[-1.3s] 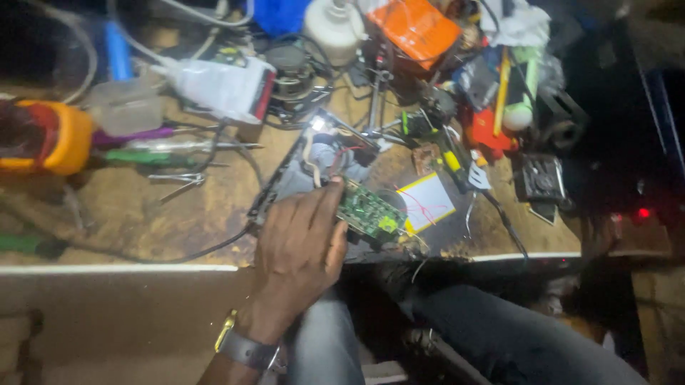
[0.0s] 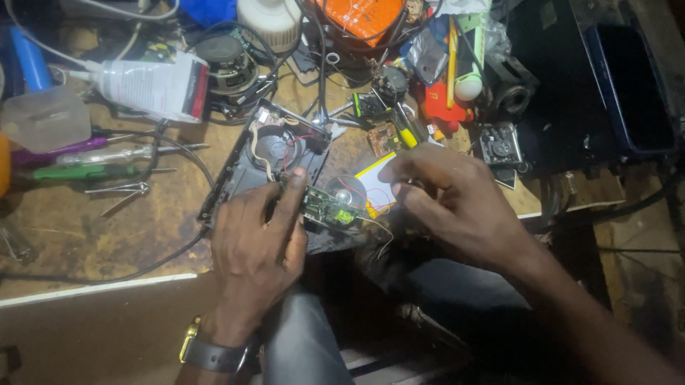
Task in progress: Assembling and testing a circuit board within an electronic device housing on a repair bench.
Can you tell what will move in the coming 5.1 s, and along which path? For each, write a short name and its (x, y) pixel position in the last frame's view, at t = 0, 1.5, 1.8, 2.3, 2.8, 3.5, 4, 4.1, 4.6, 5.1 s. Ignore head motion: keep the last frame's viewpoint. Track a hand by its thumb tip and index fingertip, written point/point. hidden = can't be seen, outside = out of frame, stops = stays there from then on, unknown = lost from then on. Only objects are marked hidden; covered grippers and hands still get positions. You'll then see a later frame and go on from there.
green circuit board: (325, 209) (304, 218) (303, 219) (302, 222) (302, 224) (307, 223) stops
thin red lead wire: (379, 196) (329, 210) (323, 215) (310, 216) (311, 213) (320, 207) (313, 209) stops
left hand: (293, 216)/(298, 174) (285, 226)/(278, 204) (288, 229)/(277, 213) (288, 227)/(279, 211) (288, 230)/(280, 212) (288, 230)/(281, 214) (289, 231)/(283, 215) stops
right hand: (406, 188)/(390, 181) (344, 209)/(340, 206) (338, 215)/(327, 211) (324, 212)/(317, 213) (325, 211)/(315, 210) (330, 202)/(324, 203) (323, 202)/(322, 208) stops

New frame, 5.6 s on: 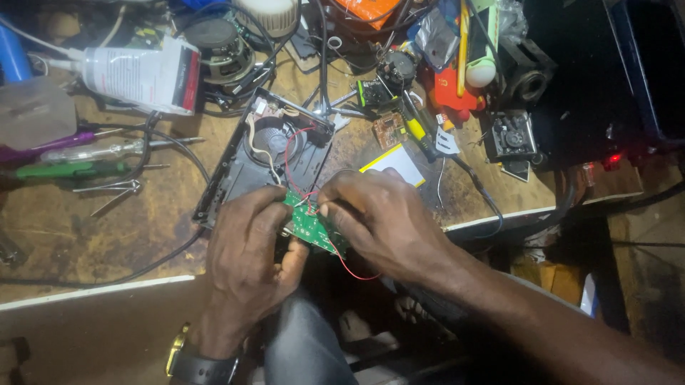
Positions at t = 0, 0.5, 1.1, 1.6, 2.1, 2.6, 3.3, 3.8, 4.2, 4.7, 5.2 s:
thin red lead wire: (316, 210) (316, 210) (324, 207) (329, 207) (326, 206) (333, 210) (331, 209) (333, 222) (331, 232) (333, 231) (336, 216)
right hand: (326, 205)/(325, 207) (325, 207)/(328, 207) (336, 200)/(334, 200) (341, 202)/(343, 203) (338, 206)/(335, 205) (346, 209)/(353, 212) (343, 207)/(341, 206) (347, 214)/(346, 217) (338, 223)/(339, 228) (338, 220)/(339, 224) (345, 206)/(348, 215)

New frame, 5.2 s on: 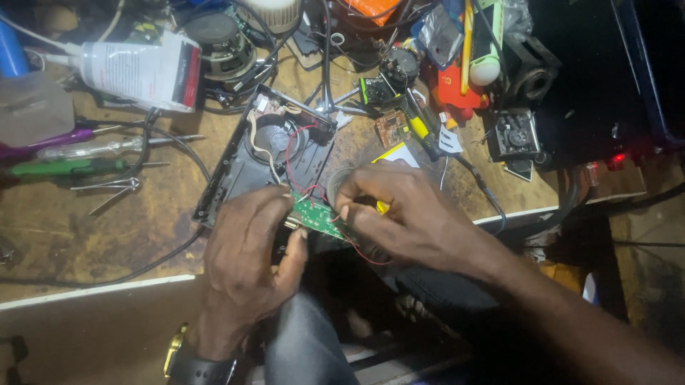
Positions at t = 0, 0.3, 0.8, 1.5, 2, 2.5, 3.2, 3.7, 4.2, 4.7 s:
green circuit board: (318, 216) (320, 215) (318, 213) (327, 213) (323, 208) (323, 211) (303, 218) stops
thin red lead wire: (337, 218) (344, 224) (342, 217) (337, 191) (338, 172) (336, 189) (316, 226) stops
left hand: (298, 228)/(290, 204) (294, 224)/(290, 200) (296, 221)/(284, 193) (288, 216)/(299, 188) (294, 212)/(292, 179) (293, 216)/(294, 183) (265, 224)/(277, 210) stops
right hand: (347, 207)/(350, 216) (353, 209)/(356, 220) (353, 207)/(354, 213) (348, 189)/(344, 193) (350, 171)/(349, 178) (343, 187)/(342, 190) (331, 221)/(327, 223) (323, 226)/(321, 223) (326, 224)/(323, 223) (329, 224)/(328, 223)

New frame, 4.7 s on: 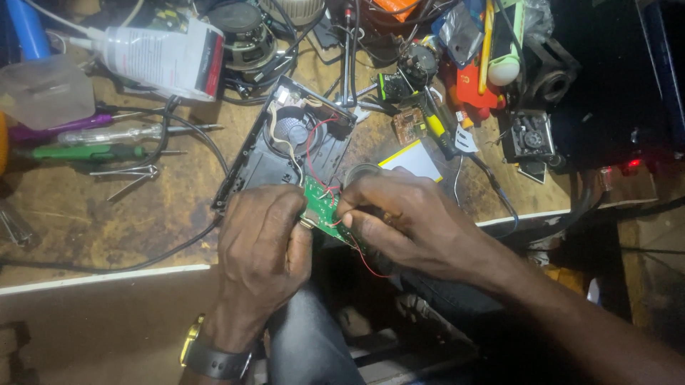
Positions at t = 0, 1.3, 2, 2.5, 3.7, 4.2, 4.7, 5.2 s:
thin red lead wire: (337, 222) (339, 214) (332, 216) (333, 215) (336, 219) (338, 210) (333, 201) (339, 197)
left hand: (291, 217)/(302, 203) (289, 218)/(303, 205) (293, 220)/(305, 206) (291, 221)/(305, 205) (310, 211)/(314, 180) (314, 213)/(310, 168) (319, 218)/(316, 173) (321, 221)/(314, 177)
right hand: (351, 218)/(349, 217) (353, 207)/(351, 212) (345, 211)/(340, 207) (346, 213)/(340, 208) (348, 217)/(357, 218) (345, 211)/(355, 212) (341, 202)/(346, 201) (353, 196)/(356, 198)

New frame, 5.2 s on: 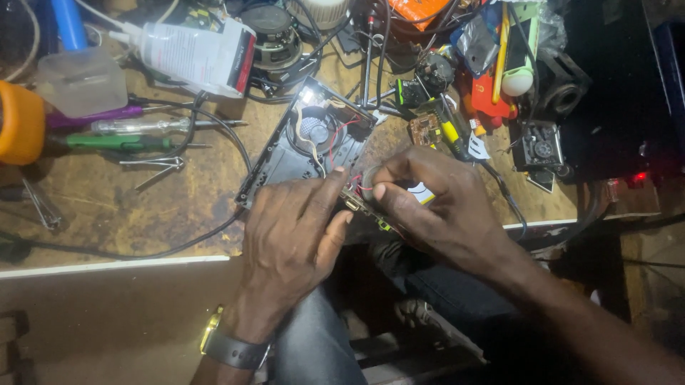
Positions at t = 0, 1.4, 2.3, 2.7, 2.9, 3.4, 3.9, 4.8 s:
flat silver battery with yellow edges: (422, 190) (422, 190) (422, 190) (422, 190) (422, 190) (432, 184) (442, 178) (444, 198)
thin red lead wire: (365, 189) (358, 199) (357, 197) (366, 188) (365, 185) (385, 155) (421, 141) (408, 167)
left hand: (347, 212)/(342, 169) (344, 224)/(341, 199) (349, 227)/(336, 197) (349, 224)/(335, 204) (351, 226)/(336, 206) (351, 224)/(335, 204) (352, 221)/(340, 193) (342, 215)/(340, 190)
right hand: (380, 188)/(380, 192) (368, 199)/(365, 196) (369, 198)/(366, 195) (377, 186)/(371, 188) (378, 183)/(367, 181) (400, 157)/(391, 161) (432, 139)/(424, 147) (419, 158)/(419, 172)

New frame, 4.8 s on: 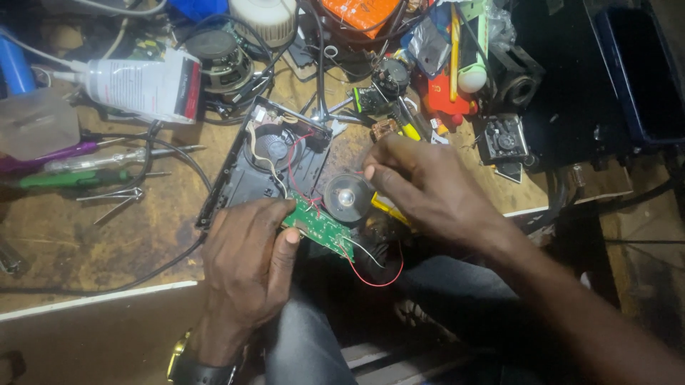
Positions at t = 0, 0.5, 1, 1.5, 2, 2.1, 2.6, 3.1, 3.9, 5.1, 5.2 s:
green circuit board: (320, 227) (317, 228) (310, 231) (306, 233) (305, 233) (306, 232) (307, 234) (305, 238) stops
small round speaker: (347, 198) (347, 198) (347, 198) (347, 198) (346, 204) (345, 204) (336, 197) (342, 180) (332, 171) stops
flat silver battery with yellow edges: (390, 206) hidden hidden hidden (395, 166) (395, 166) (395, 166) (395, 166) (395, 166) hidden hidden
thin red lead wire: (361, 176) (344, 190) (343, 192) hidden hidden hidden hidden hidden hidden (327, 191) (328, 194)
left hand: (291, 233)/(294, 207) (294, 233)/(293, 209) (283, 233)/(289, 208) (280, 231)/(288, 210) (278, 229)/(285, 208) (278, 229)/(285, 207) (280, 228)/(286, 208) (278, 229)/(286, 211) stops
right hand: (369, 167)/(373, 180) (357, 183)/(355, 191) (353, 183)/(346, 188) (346, 222)/(341, 156) (357, 216)/(336, 173) (358, 209)/(333, 178) (345, 193)/(330, 186) (355, 160)/(353, 155) (371, 143)/(367, 125) (349, 191)/(360, 192) (348, 193)/(362, 193)

